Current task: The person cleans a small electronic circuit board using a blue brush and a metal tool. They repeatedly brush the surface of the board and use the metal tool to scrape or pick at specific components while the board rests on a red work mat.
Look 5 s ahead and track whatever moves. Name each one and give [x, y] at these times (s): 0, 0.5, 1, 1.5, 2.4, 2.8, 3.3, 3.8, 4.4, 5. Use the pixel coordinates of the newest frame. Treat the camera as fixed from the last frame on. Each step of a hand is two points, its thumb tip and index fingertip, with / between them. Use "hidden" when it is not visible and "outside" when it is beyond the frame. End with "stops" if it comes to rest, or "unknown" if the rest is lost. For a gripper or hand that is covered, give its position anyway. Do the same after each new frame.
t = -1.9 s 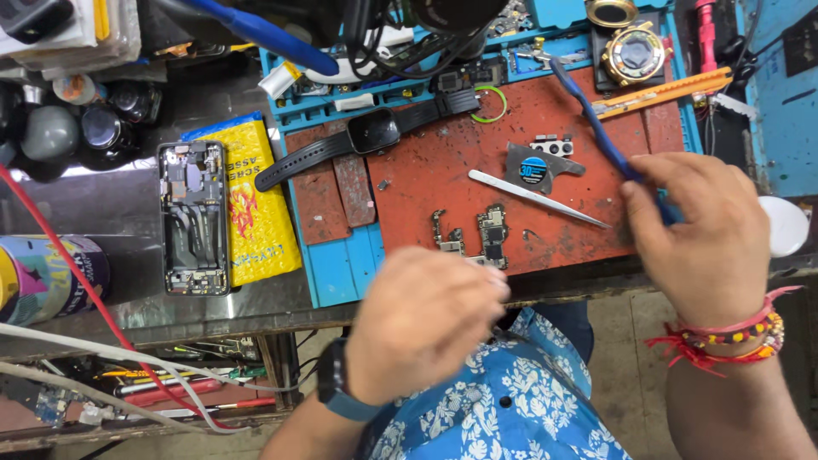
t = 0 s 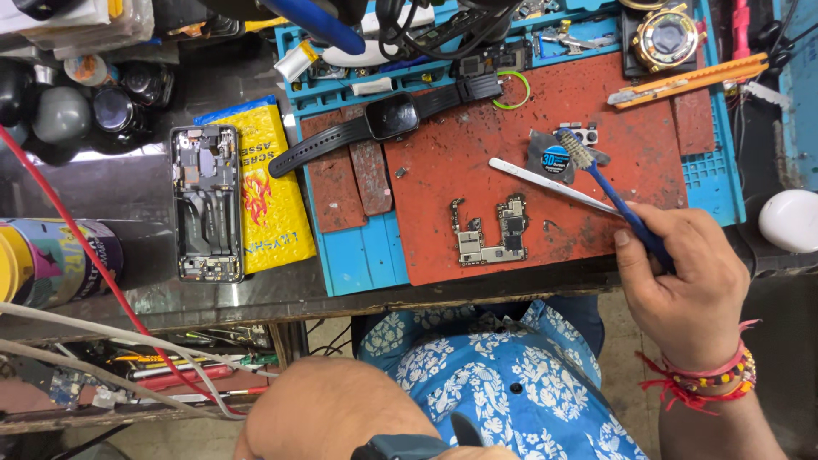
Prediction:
blue toothbrush: [619, 204] [618, 217] [629, 211] [591, 287] [578, 250] [612, 229] [516, 224] [522, 215] [521, 225] [517, 211]
right hand: [624, 229]/[635, 210] [624, 242]/[636, 220] [635, 242]/[651, 214] [606, 321]/[597, 271] [612, 297]/[580, 243] [621, 255]/[610, 216] [515, 231]/[510, 207] [520, 229]/[525, 211] [514, 233]/[515, 209] [515, 225]/[515, 207]

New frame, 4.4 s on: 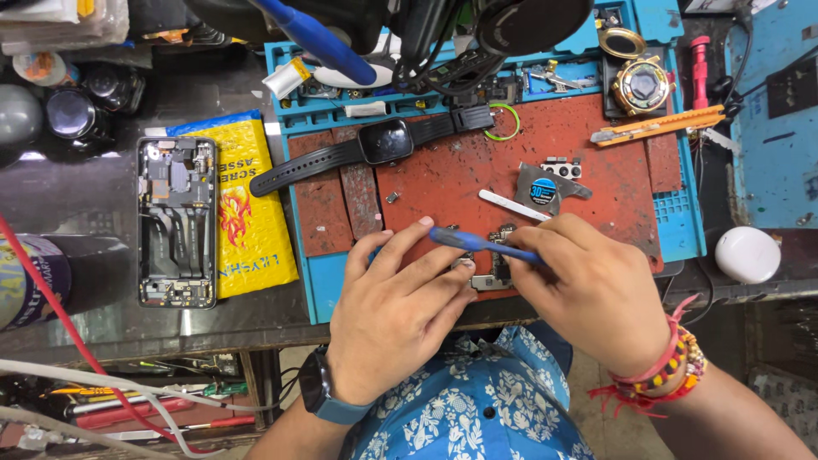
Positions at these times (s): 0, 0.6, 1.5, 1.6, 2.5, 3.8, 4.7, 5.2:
blue toothbrush: [524, 256] [518, 241] [594, 170] [606, 170] stops
metal tweezers: [534, 215] [534, 215] [534, 215] [534, 215] [534, 215] [534, 215] [658, 268] [596, 305]
left hand: [469, 297]/[467, 273] [469, 299]/[468, 272] [476, 303]/[466, 241] [486, 308]/[462, 235] [485, 311]/[462, 249] [492, 305]/[469, 247] stops
right hand: [514, 262]/[515, 239] [514, 254]/[513, 236] [602, 214]/[616, 191] [573, 225]/[581, 204] outside outside/[433, 450] [602, 275]/[613, 269] [546, 291]/[577, 297]

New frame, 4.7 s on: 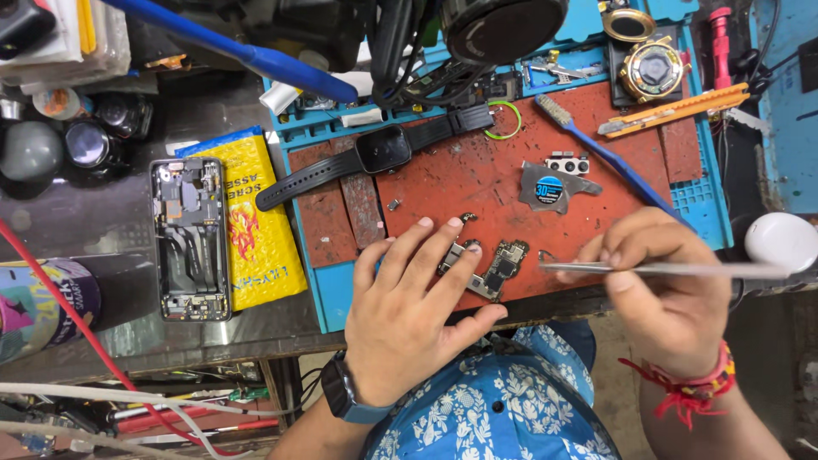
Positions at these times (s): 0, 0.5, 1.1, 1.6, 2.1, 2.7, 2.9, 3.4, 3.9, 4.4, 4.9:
metal tweezers: [665, 268] [606, 307] [599, 305] [603, 304] [606, 295] [601, 296] [600, 298] [597, 302] [586, 298] [600, 299] [598, 300]
right hand: [608, 275]/[621, 269] [554, 291]/[586, 298] [544, 286]/[579, 298] [553, 289]/[584, 300] [553, 284]/[583, 292] [547, 284]/[574, 291] [545, 285]/[573, 292] [540, 286]/[570, 295] [535, 279]/[565, 290] [547, 284]/[581, 294] [542, 283]/[572, 294]

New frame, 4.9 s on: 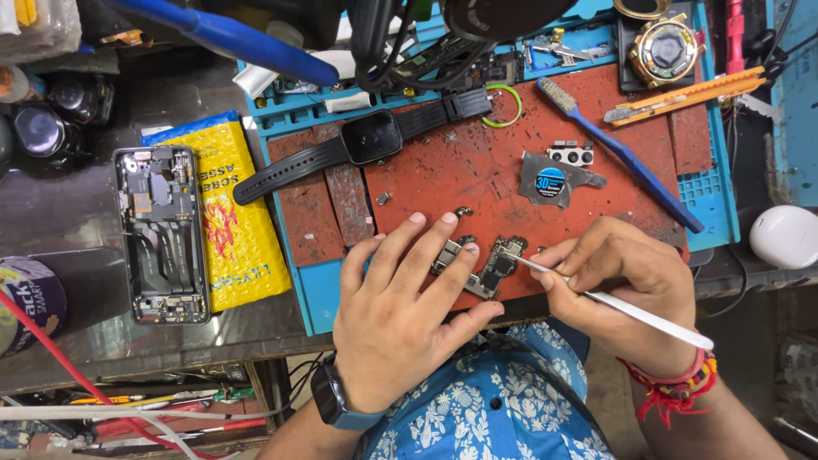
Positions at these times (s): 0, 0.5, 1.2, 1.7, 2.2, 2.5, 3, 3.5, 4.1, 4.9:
blue toothbrush: [621, 152] [621, 152] [621, 152] [621, 152] [633, 148] [645, 230] [581, 302] [577, 296] [577, 294] [611, 308]
metal tweezers: [607, 299] [598, 305] [679, 240] [625, 207] [630, 212] stops
small U-shaped circuit board: [479, 266] [480, 265] [492, 255] [490, 261] [480, 269] [477, 267] [477, 267] [495, 267] [497, 255] [447, 246]
left hand: [495, 313]/[470, 250] [493, 309]/[467, 252] [504, 300]/[476, 242] [498, 302]/[481, 248] [484, 307]/[480, 251] [488, 310]/[474, 250] [491, 311]/[471, 250] [506, 309]/[491, 251] [507, 294]/[502, 235] [453, 263]/[446, 221]
right hand: [547, 280]/[579, 291] [540, 280]/[577, 294] [649, 228]/[663, 198] [618, 229]/[630, 183] [660, 173]/[670, 154] [674, 276]/[665, 234] [601, 339]/[581, 295] [598, 340]/[582, 295] [602, 341]/[583, 297] [636, 346]/[615, 312]

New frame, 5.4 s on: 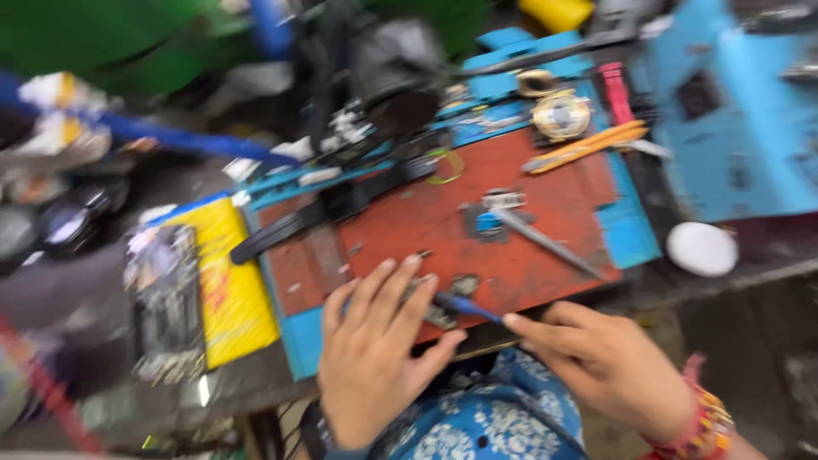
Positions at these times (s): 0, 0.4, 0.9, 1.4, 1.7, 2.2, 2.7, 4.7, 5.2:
blue toothbrush: [505, 321] [500, 330] [462, 344] [475, 239] [455, 246] [447, 250] stops
metal tweezers: [547, 243] [547, 243] [547, 243] [547, 243] [547, 243] [499, 277] [522, 315] [510, 341] [513, 337]
small U-shaped circuit board: [438, 302] [407, 323] [368, 354] [368, 356] [369, 354] [369, 357] [373, 354] hidden [367, 354]
left hand: [451, 335]/[425, 280] [425, 359]/[395, 304] [391, 390]/[353, 341] [391, 393]/[354, 343] [392, 392]/[355, 342] [393, 394]/[356, 344] [394, 394]/[364, 345] unknown
right hand: [544, 358]/[510, 321] [536, 363]/[509, 324] [509, 370]/[476, 338] [501, 272]/[499, 240] [489, 282]/[484, 258] [482, 302]/[484, 282] [493, 339]/[493, 318] [433, 345]/[453, 350] [435, 344]/[456, 348]

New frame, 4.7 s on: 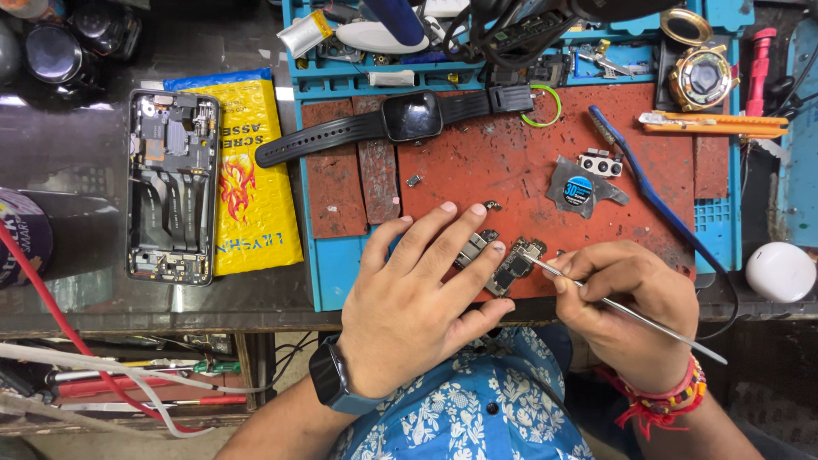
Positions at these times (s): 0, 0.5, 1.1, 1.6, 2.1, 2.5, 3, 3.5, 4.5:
metal tweezers: [622, 309] [625, 307] [628, 306] [622, 306] [625, 305] [622, 307] [622, 309] [619, 308] [610, 320]

